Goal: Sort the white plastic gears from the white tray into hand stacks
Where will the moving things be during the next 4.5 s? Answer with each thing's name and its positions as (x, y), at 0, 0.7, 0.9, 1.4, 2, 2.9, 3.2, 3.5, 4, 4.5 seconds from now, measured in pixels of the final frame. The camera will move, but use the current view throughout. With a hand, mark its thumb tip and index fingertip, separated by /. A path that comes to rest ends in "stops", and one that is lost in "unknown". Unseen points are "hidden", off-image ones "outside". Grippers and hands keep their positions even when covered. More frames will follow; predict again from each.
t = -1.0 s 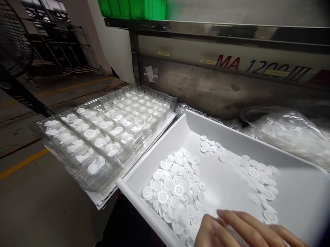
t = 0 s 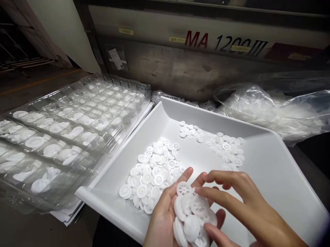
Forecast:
handful of white plastic gears: (193, 216) (201, 216) (203, 214) (205, 214) (203, 212) (200, 212) (200, 212) (199, 212) (199, 215) (200, 216)
left hand: (180, 179)/(188, 170) (183, 179)/(195, 173) (186, 181)/(202, 175) (195, 188)/(206, 176) (191, 185)/(204, 178) (189, 181)/(205, 175) (189, 181)/(202, 174) (188, 182)/(198, 176) (187, 185)/(198, 181) (186, 189)/(199, 184)

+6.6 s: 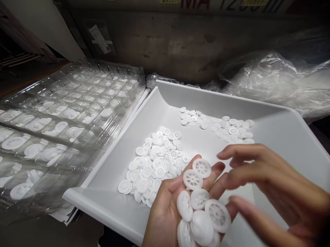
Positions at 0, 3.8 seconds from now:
left hand: (183, 170)/(196, 161) (191, 199)/(191, 160)
right hand: (228, 187)/(229, 180) (228, 193)/(233, 200)

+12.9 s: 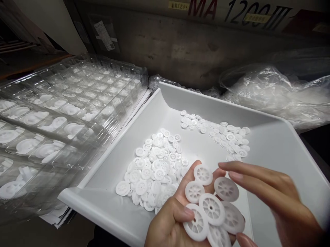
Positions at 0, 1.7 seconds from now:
handful of white plastic gears: (210, 208) (211, 216)
left hand: (196, 211)/(199, 163) (199, 189)/(220, 172)
right hand: (239, 213)/(231, 173) (236, 177)/(228, 176)

